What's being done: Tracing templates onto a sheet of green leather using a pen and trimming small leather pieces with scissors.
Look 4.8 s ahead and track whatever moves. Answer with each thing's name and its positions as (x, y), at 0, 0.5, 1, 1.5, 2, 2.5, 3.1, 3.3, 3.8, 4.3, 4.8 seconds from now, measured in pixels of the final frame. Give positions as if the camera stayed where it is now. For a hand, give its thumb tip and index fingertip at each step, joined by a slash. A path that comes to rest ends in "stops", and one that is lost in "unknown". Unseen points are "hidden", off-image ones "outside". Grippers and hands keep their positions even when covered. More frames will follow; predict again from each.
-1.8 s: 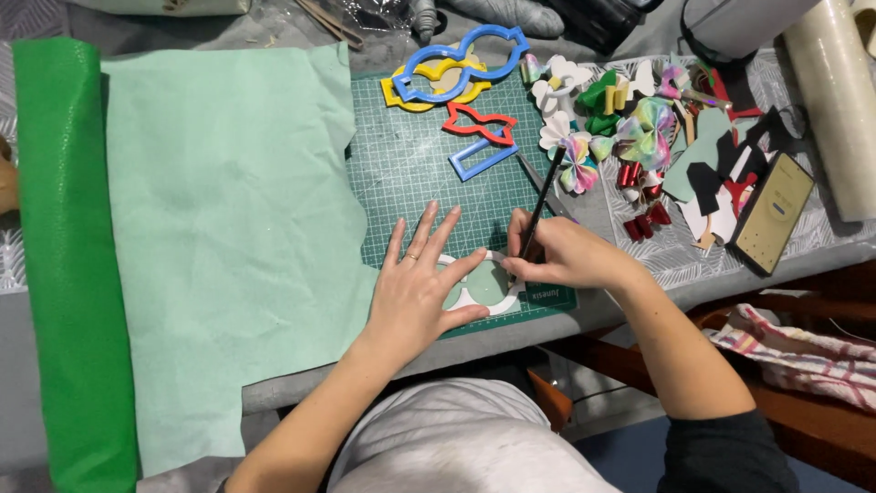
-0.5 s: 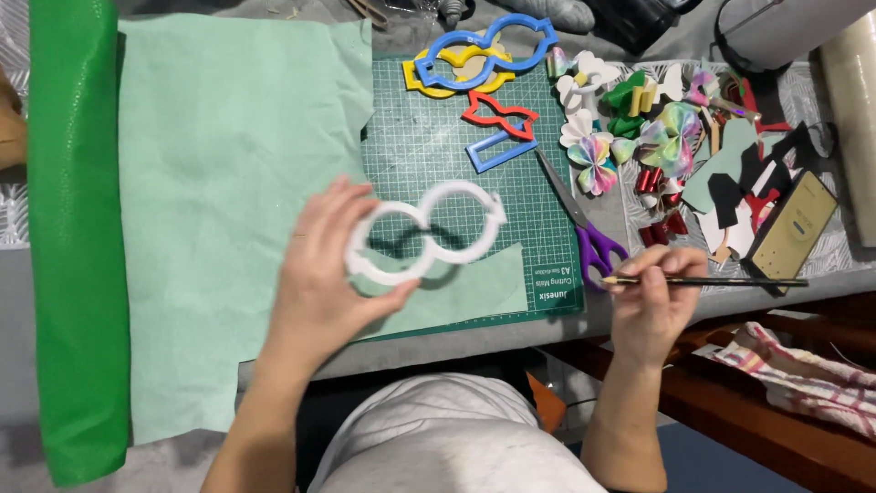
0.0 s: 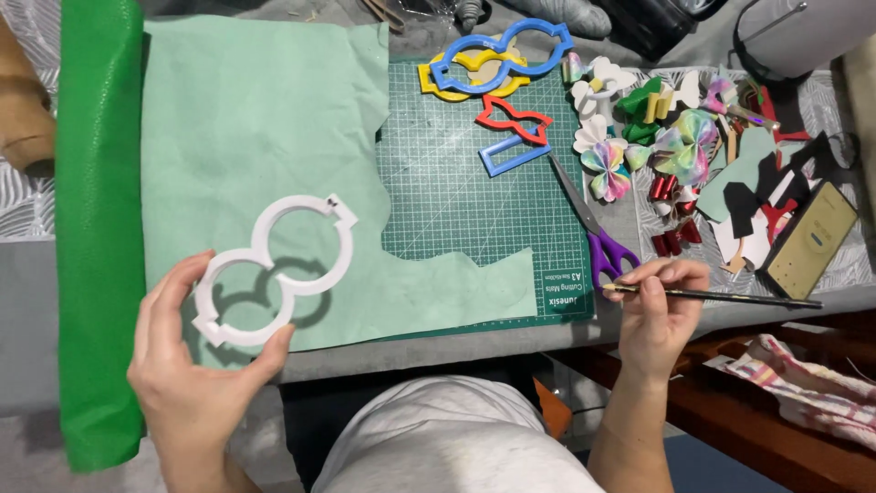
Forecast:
white double-loop bow template: (275, 271) (209, 305) (284, 277) stops
black pencil: (712, 296) (679, 317) (634, 293) (593, 293) (582, 294) (587, 295) (583, 300) (582, 300) (589, 302) (647, 301) (634, 301)
left hand: (285, 319)/(201, 261) (228, 349)/(131, 312) (452, 353)/(440, 298) (488, 365)/(489, 295) (487, 365)/(492, 292) (488, 364)/(492, 291) (487, 364)/(491, 292) (486, 365)/(490, 294) (487, 366)/(491, 294) (508, 373)/(525, 296) (516, 365)/(535, 290)
right hand: (651, 278)/(668, 278) (620, 283)/(640, 271) (556, 280)/(584, 275) (519, 281)/(540, 279) (507, 282)/(529, 281) (512, 279)/(534, 281) (508, 287)/(528, 286) (507, 288)/(529, 288) (513, 287)/(536, 287) (573, 275)/(595, 279) (555, 278)/(578, 281)

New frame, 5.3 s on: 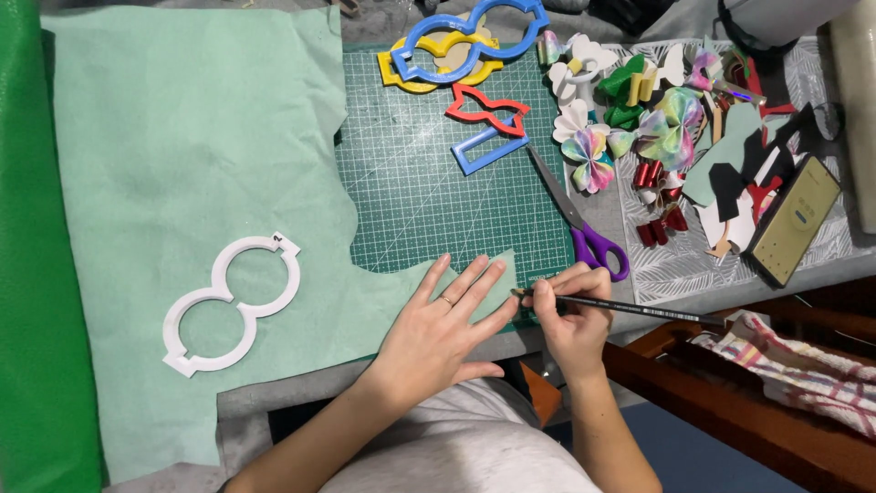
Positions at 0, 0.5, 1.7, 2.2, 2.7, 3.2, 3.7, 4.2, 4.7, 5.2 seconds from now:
black pencil: (619, 305) (622, 309) (527, 296) (522, 298) (525, 300) (571, 313) (521, 159) (570, 285) (565, 340) (567, 330)
blue rectangular template: (490, 148) (490, 148) (490, 148) (490, 148) (490, 148) (490, 148) (484, 147) (525, 258) (492, 327) (492, 322)
left hand: (498, 377)/(515, 299) (499, 378)/(515, 300) (420, 329)/(415, 281) (421, 329)/(416, 280) (421, 327)/(417, 280) (419, 326)/(412, 280) (388, 356)/(390, 337) (459, 343)/(458, 320) (473, 344)/(467, 307) (476, 342)/(467, 308)
right hand: (540, 282)/(563, 288) (540, 283)/(563, 291) (445, 286)/(467, 286) (440, 290)/(461, 288) (443, 290)/(466, 292) (494, 258)/(499, 257) (509, 158)/(479, 118) (533, 255)/(539, 217) (518, 346)/(518, 300) (526, 331)/(524, 298)

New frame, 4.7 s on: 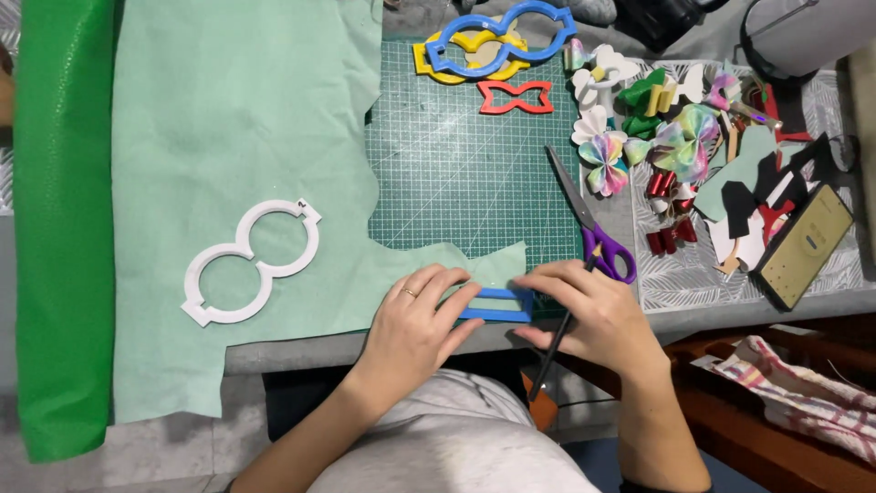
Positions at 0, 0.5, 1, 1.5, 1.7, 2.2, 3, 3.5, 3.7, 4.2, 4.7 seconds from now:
black pencil: (565, 323) (568, 317) (567, 318) (566, 320) (566, 320) (605, 311) (604, 340) (601, 337) (583, 332) (633, 310) (568, 310)
left hand: (475, 323)/(472, 286) (479, 323)/(471, 288) (482, 323)/(473, 289) (483, 324)/(476, 289) (492, 323)/(490, 288) stops
right hand: (519, 329)/(521, 282) (528, 317)/(528, 283) (527, 317)/(528, 283) (526, 319)/(529, 283) (525, 316)/(530, 284) (544, 310)/(550, 297) (532, 311)/(557, 310) (536, 310)/(563, 307) (512, 312)/(536, 306) (588, 290)/(612, 288) (527, 320)/(530, 282)

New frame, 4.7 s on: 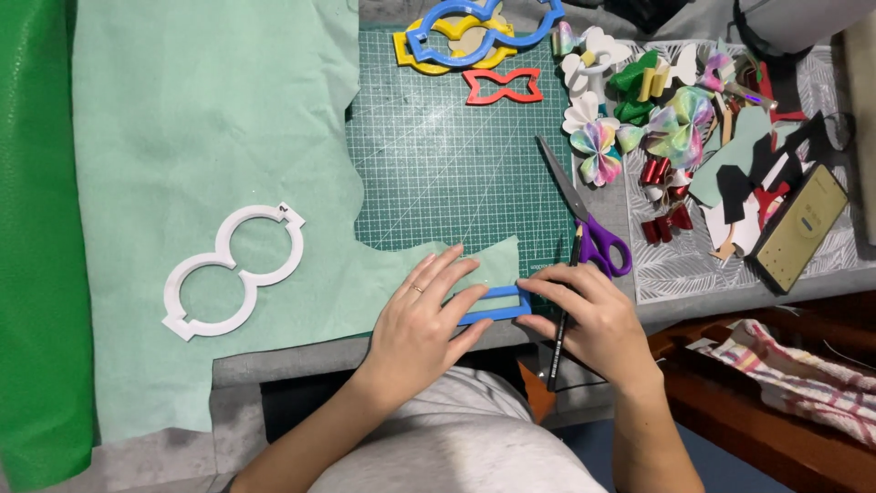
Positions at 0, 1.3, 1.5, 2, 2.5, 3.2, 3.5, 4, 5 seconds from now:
black pencil: (564, 308) (572, 305) (615, 324) (625, 315) (569, 318) (622, 335) (588, 348) (640, 344) (537, 320)
blue rectangular template: (491, 304) (493, 302) (493, 303) (492, 302) (491, 302) (493, 305) (493, 305) (494, 305) (453, 308)
left hand: (486, 325)/(483, 290) (488, 323)/(481, 291) (489, 323)/(482, 291) (488, 323)/(482, 291) (480, 330)/(484, 291) (489, 325)/(482, 292) (488, 328)/(484, 294) (488, 329)/(483, 292) (444, 329)/(438, 293)
right hand: (522, 318)/(525, 280) (523, 323)/(525, 282) (569, 311)/(563, 281) (562, 299)/(587, 294) (512, 305)/(534, 300) (557, 300)/(567, 321) (526, 309)/(542, 328) (561, 306)/(575, 326) (484, 323)/(488, 286)

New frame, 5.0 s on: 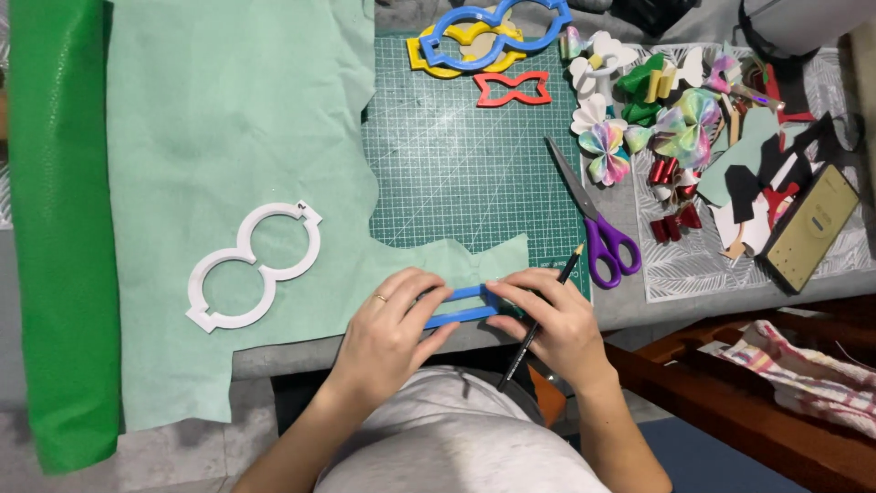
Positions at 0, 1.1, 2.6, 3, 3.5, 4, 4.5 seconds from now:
black pencil: (542, 316) (537, 314) (573, 338) (584, 314) (521, 308) (519, 310) (506, 327)
right hand: (490, 320)/(494, 283) (485, 318)/(487, 285) (502, 303)/(522, 308) (514, 302)/(537, 298) (464, 309)/(483, 307) (458, 312)/(479, 310) (453, 315)/(474, 320)

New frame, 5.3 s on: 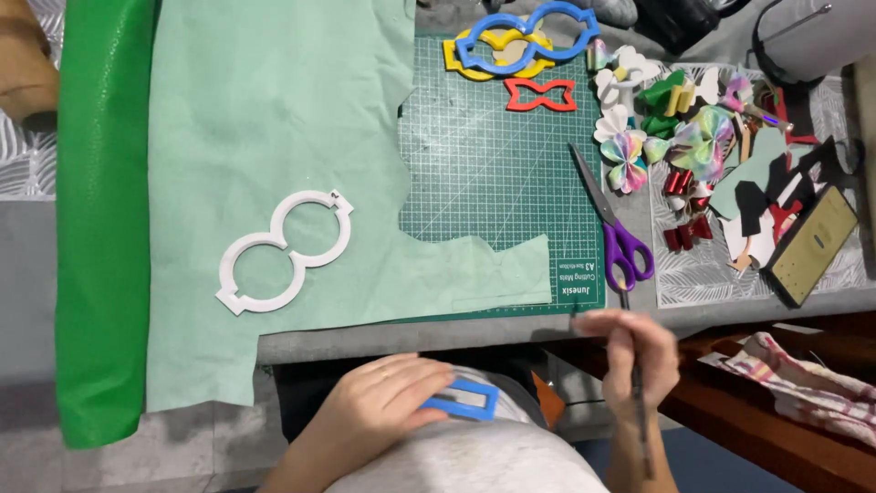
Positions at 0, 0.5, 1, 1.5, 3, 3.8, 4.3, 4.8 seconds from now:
white double-loop bow template: (285, 252) (285, 252) (294, 249) (400, 289) (409, 293) stops
black pencil: (635, 381) (541, 349) (555, 203) (516, 297) (514, 297) (516, 295) (514, 297) (547, 297)
blue rectangular template: (458, 397) (461, 339) (521, 139) stops
left hand: (445, 420)/(443, 374) (443, 368)/(433, 321) (304, 288)/(213, 231) (383, 329)/(361, 245) (387, 328)/(358, 258) (389, 328)/(360, 254) (391, 326)/(381, 253) (389, 327)/(380, 257)
right hand: (618, 332)/(628, 316) (490, 350)/(483, 308) (534, 171)/(560, 121) (464, 316)/(472, 257) (469, 298)/(468, 267) (470, 296)/(469, 265) (470, 299)/(466, 270) (497, 273)/(481, 251)

